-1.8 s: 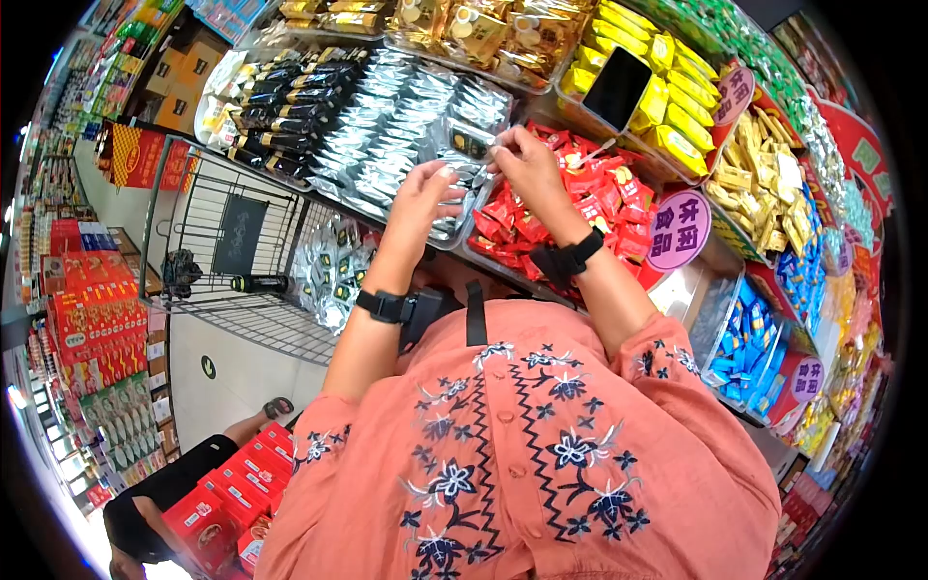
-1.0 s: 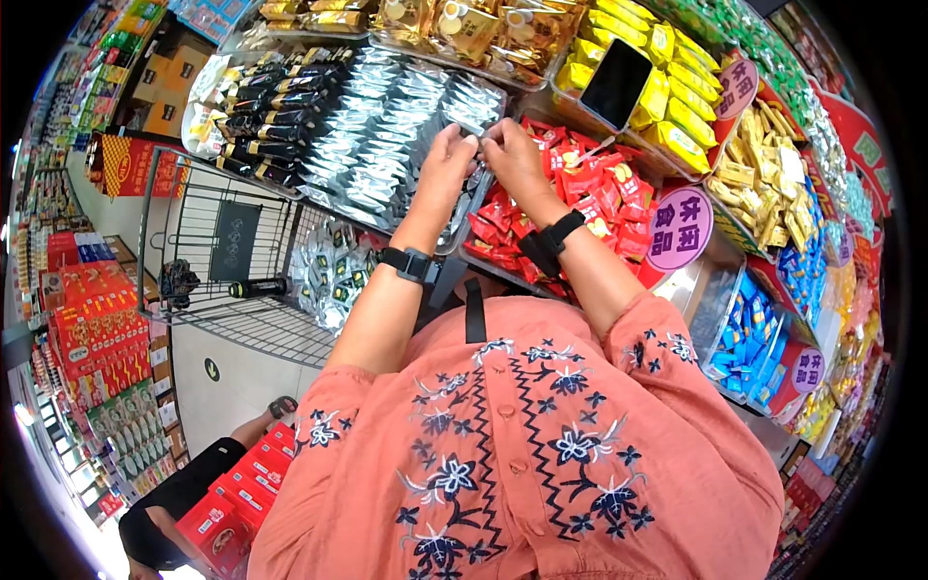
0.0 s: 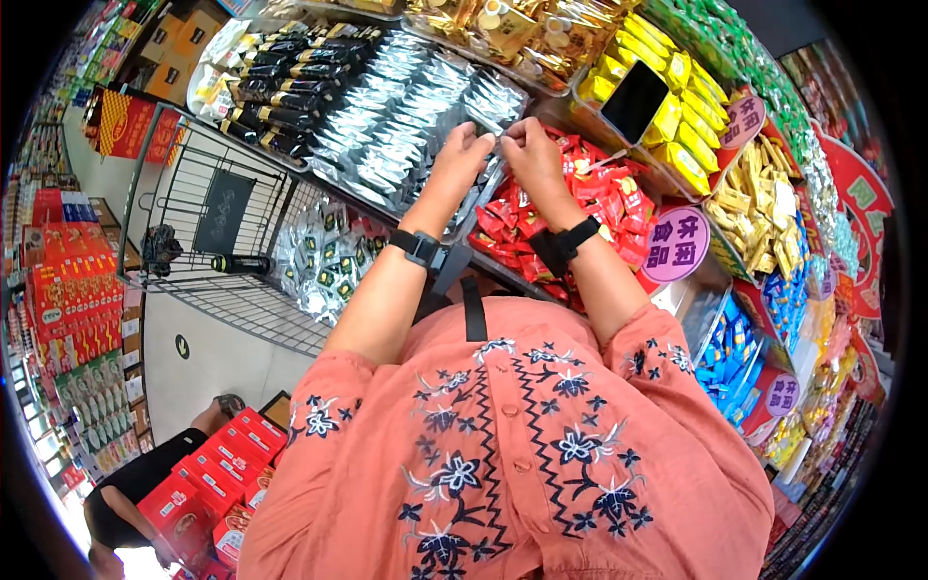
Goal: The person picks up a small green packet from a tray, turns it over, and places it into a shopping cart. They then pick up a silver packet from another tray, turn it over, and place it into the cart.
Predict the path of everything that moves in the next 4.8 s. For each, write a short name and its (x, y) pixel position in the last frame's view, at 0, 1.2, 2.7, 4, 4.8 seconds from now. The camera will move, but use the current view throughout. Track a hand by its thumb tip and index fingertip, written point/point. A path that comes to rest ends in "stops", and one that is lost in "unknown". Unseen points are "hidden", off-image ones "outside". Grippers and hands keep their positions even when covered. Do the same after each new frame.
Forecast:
silver snack packet with green label: hidden hidden (340, 237) (461, 157) (479, 137)
left hand: (491, 136)/(473, 127) (339, 286)/(330, 295) (317, 251)/(326, 246) (424, 178)/(424, 148) (480, 148)/(451, 121)
right hand: (502, 138)/(512, 136) (366, 273)/(365, 263) (357, 225)/(363, 222) (506, 176)/(506, 162) (503, 150)/(510, 148)

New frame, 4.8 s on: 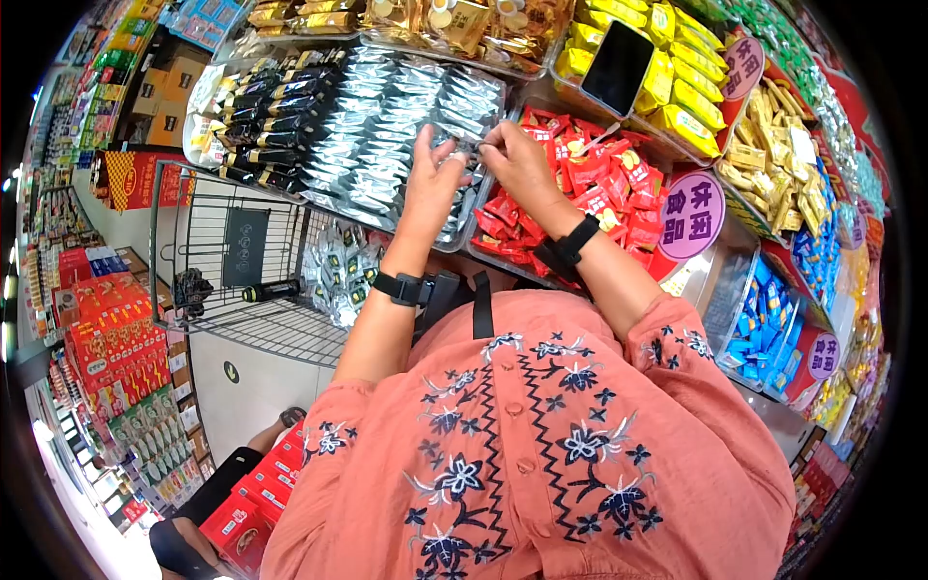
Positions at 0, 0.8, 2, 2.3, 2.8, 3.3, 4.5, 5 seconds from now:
silver snack packet with green label: hidden hidden hidden hidden hidden (357, 296) (367, 247) (413, 193)
left hand: (460, 154)/(428, 129) (475, 147)/(439, 123) (285, 266)/(288, 263) (345, 296)/(344, 302) (360, 295)/(347, 300) (365, 296)/(347, 298) (342, 253)/(343, 252) (388, 223)/(384, 215)
right hand: (486, 150)/(493, 146) (483, 141)/(489, 135) (368, 258)/(367, 251) (374, 286)/(370, 274) (380, 279)/(382, 270) (384, 279)/(385, 271) (385, 233)/(389, 232) (457, 190)/(448, 183)

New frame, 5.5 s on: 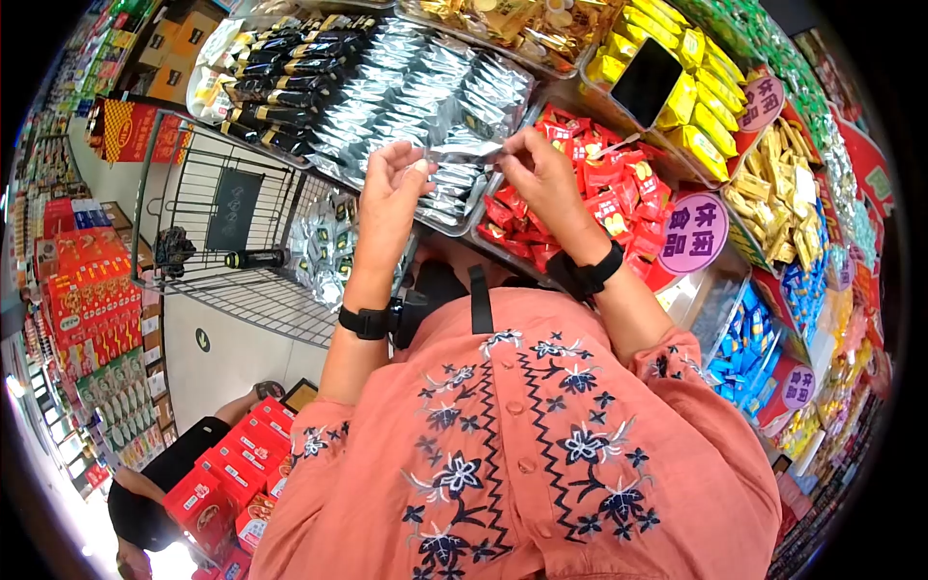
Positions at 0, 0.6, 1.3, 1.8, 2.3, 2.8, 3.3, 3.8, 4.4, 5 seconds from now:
silver snack packet with green label: (464, 149) (478, 138) (485, 143) (475, 129) stops
silver snack packet with green label: hidden hidden hidden hidden hidden hidden (373, 250) (305, 241) (376, 195) (461, 169)
left hand: (421, 164)/(419, 151) (485, 149)/(462, 129) (488, 145)/(463, 129) (335, 214)/(347, 209) (358, 273)/(339, 269) (368, 250)/(361, 257) (372, 249)/(376, 265) (295, 251)/(302, 246) (338, 215)/(352, 211) (426, 195)/(418, 186)
right hand: (505, 163)/(506, 155) (498, 144)/(506, 140) (493, 143)/(507, 138) (382, 209)/(387, 209) (350, 259)/(351, 250) (382, 254)/(384, 247) (372, 255)/(373, 251) (316, 256)/(325, 246) (399, 193)/(408, 199) (488, 179)/(490, 180)

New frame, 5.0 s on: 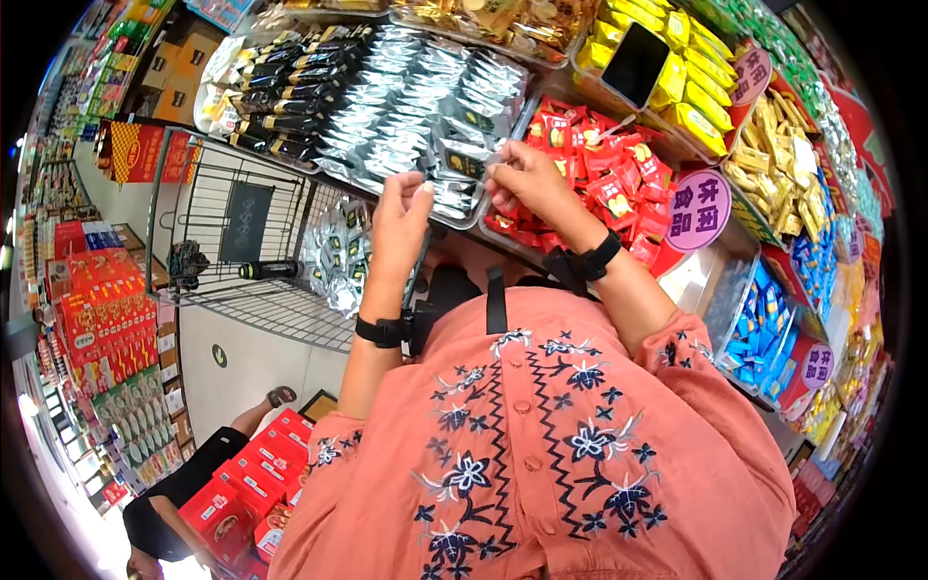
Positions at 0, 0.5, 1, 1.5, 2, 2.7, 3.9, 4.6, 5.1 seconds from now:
silver snack packet with green label: (464, 162) (478, 144) (477, 137) (480, 136) (484, 145) (469, 133) stops
silver snack packet with green label: hidden hidden hidden hidden hidden hidden (371, 261) (359, 251) (380, 214)
left hand: (431, 186)/(423, 180) (489, 146)/(472, 136) (491, 145)/(456, 125) (495, 147)/(466, 116) (494, 156)/(463, 122) (326, 256)/(331, 257) (366, 261)/(368, 270) (325, 261)/(335, 255) (352, 245)/(342, 229)
right hand: (490, 168)/(493, 170) (492, 143)/(496, 146) (493, 134)/(508, 134) (496, 132)/(510, 131) (500, 143)/(511, 141) (381, 266)/(378, 258) (385, 263)/(388, 253) (360, 245)/(366, 247) (417, 217)/(401, 208)

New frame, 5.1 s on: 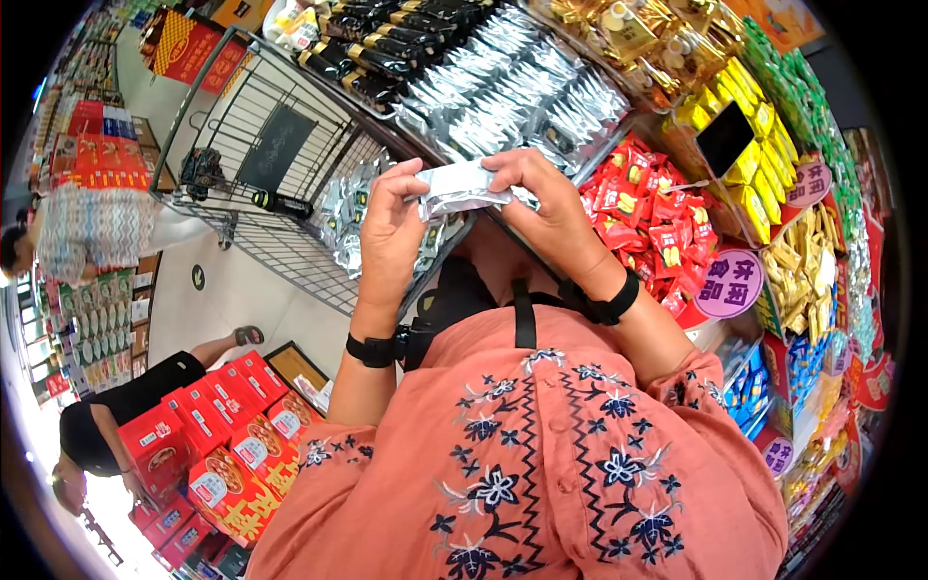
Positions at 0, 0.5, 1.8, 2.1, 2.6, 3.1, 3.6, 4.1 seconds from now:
silver snack packet with green label: (461, 184) (563, 155) (562, 152) (564, 153) (550, 145) stops
left hand: (427, 204)/(426, 184) (515, 188)/(514, 176) (576, 169)/(554, 127) (574, 176)/(551, 131) (416, 176)/(416, 171) (358, 250)/(347, 254) (359, 253)/(343, 257) (367, 243)/(357, 246)
right hand: (511, 201)/(503, 186) (583, 168)/(586, 167) (589, 158)/(596, 158) (594, 161)/(599, 161) (497, 203)/(498, 203) (425, 242)/(426, 231) (428, 241)/(431, 235) (427, 233)/(425, 226)

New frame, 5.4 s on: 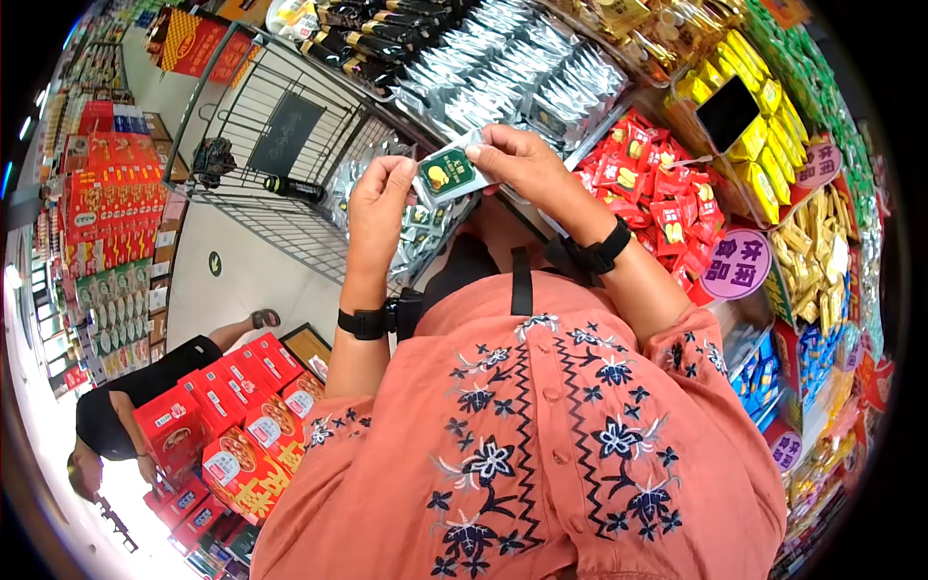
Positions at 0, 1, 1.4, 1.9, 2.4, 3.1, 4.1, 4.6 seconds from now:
silver snack packet with green label: (451, 171) (468, 172) (521, 156) (547, 128) stops
left hand: (409, 162)/(415, 167) (432, 156)/(434, 155) (458, 143)/(461, 140) (545, 159)/(542, 150) (561, 151)/(545, 121) (526, 138)/(525, 131) (405, 210)/(399, 212) (410, 213)/(404, 217)
right hand: (470, 151)/(477, 167) (497, 159)/(506, 175) (548, 154)/(553, 164) (575, 137)/(581, 138) (572, 140)/(580, 138) (581, 144)/(595, 147) (438, 212)/(443, 213) (435, 215)/(440, 218)

